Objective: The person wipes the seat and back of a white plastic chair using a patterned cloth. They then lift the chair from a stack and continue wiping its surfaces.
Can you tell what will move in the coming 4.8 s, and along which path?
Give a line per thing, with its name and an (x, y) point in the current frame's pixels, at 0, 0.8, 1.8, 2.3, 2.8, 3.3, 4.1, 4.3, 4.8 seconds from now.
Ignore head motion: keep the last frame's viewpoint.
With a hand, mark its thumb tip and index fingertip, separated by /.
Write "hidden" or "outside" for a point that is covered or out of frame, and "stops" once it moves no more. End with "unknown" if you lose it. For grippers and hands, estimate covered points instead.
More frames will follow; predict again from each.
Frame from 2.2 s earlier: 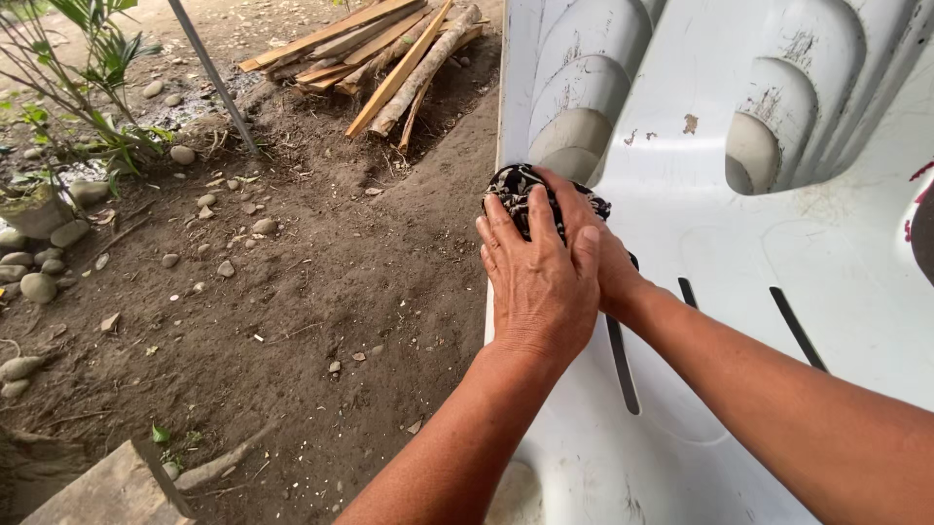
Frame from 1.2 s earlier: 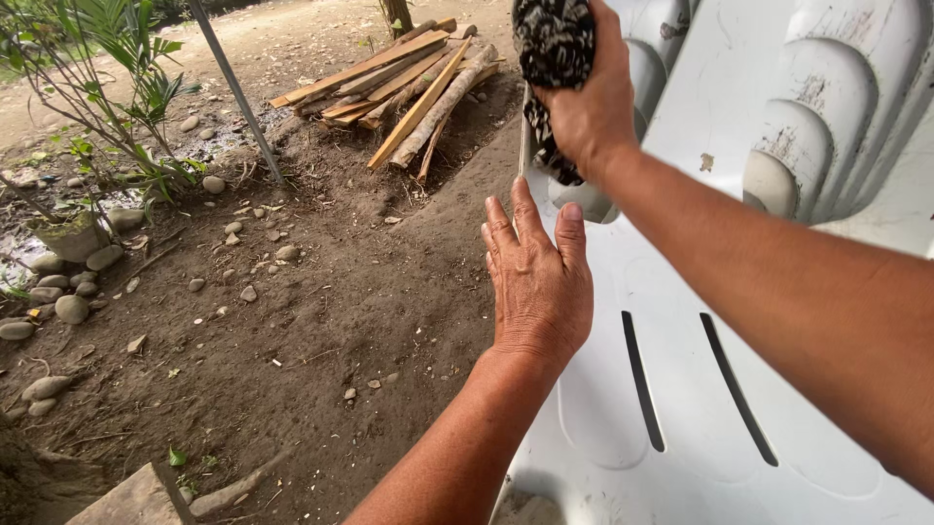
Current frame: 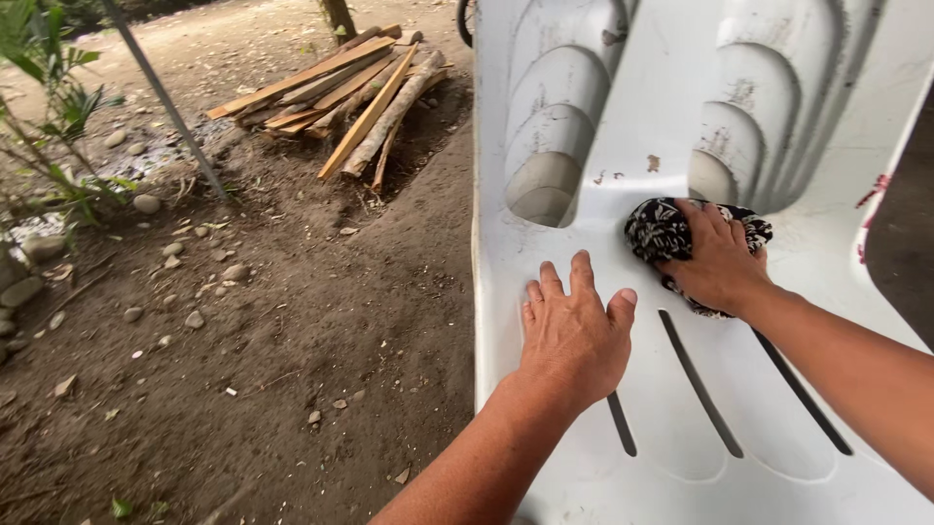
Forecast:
black and white patterned cloth: (689, 245) (629, 263) (679, 318) (659, 305) (674, 310) (661, 338) (545, 240) (560, 296) (549, 376)
left hand: (627, 290)/(575, 252) (632, 297)/(580, 257) (670, 315)/(604, 270) (641, 285)/(583, 258) (641, 282)/(590, 256) (616, 278)/(574, 255) (536, 255)/(510, 220) (526, 250)/(503, 215) (557, 291)/(538, 252)
right hand: (654, 264)/(680, 199) (623, 303)/(626, 236) (634, 377)/(630, 298) (604, 283)/(621, 262) (604, 318)/(635, 251) (589, 359)/(627, 278) (505, 260)/(545, 208) (498, 305)/(522, 252) (468, 363)/(514, 328)

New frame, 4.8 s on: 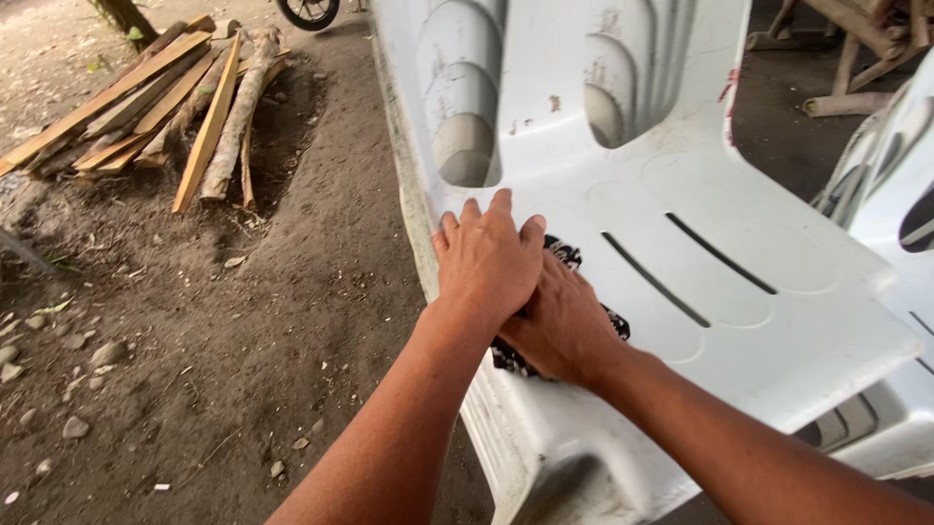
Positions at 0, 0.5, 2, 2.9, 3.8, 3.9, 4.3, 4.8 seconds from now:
black and white patterned cloth: (555, 299) (795, 233) (766, 341) (751, 331) (680, 205) (700, 209) (635, 134) (538, 148)
left hand: (539, 220)/(501, 193) (690, 242)/(640, 218) (746, 261)/(710, 252) (700, 251)/(673, 242) (618, 179)/(585, 176) (608, 167)/(579, 168) (563, 156)/(550, 160) (499, 132)/(473, 126)
right hand: (479, 317)/(503, 271) (722, 250)/(776, 192) (742, 338)/(855, 356) (667, 327)/(761, 283) (631, 226)/(672, 168) (643, 221)/(699, 168) (598, 153)/(638, 96) (504, 172)/(539, 124)

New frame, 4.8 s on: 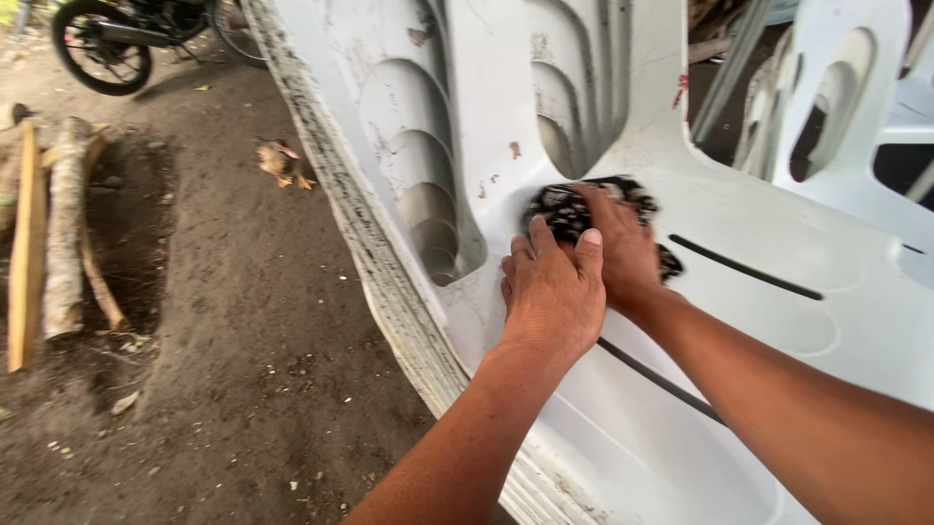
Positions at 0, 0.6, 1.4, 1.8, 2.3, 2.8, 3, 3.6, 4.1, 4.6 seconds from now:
black and white patterned cloth: (591, 219) (526, 139) (505, 73) (593, 247) (547, 260) (477, 279) (450, 178) (499, 228) (513, 241) (524, 252)
left hand: (596, 232)/(534, 218) (546, 166)/(487, 165) (547, 185)/(489, 183) (571, 240)/(506, 223) (554, 296)/(489, 205) (491, 317)/(424, 311) (520, 290)/(442, 279) (530, 304)/(467, 302) (524, 325)/(510, 322) (538, 330)/(473, 340)
right hand: (558, 252)/(583, 192) (512, 176)/(541, 107) (523, 102)/(509, 14) (538, 305)/(526, 243) (503, 252)/(475, 202) (468, 319)/(467, 236) (464, 232)/(447, 142) (496, 286)/(487, 191) (510, 313)/(522, 195) (544, 295)/(519, 192)

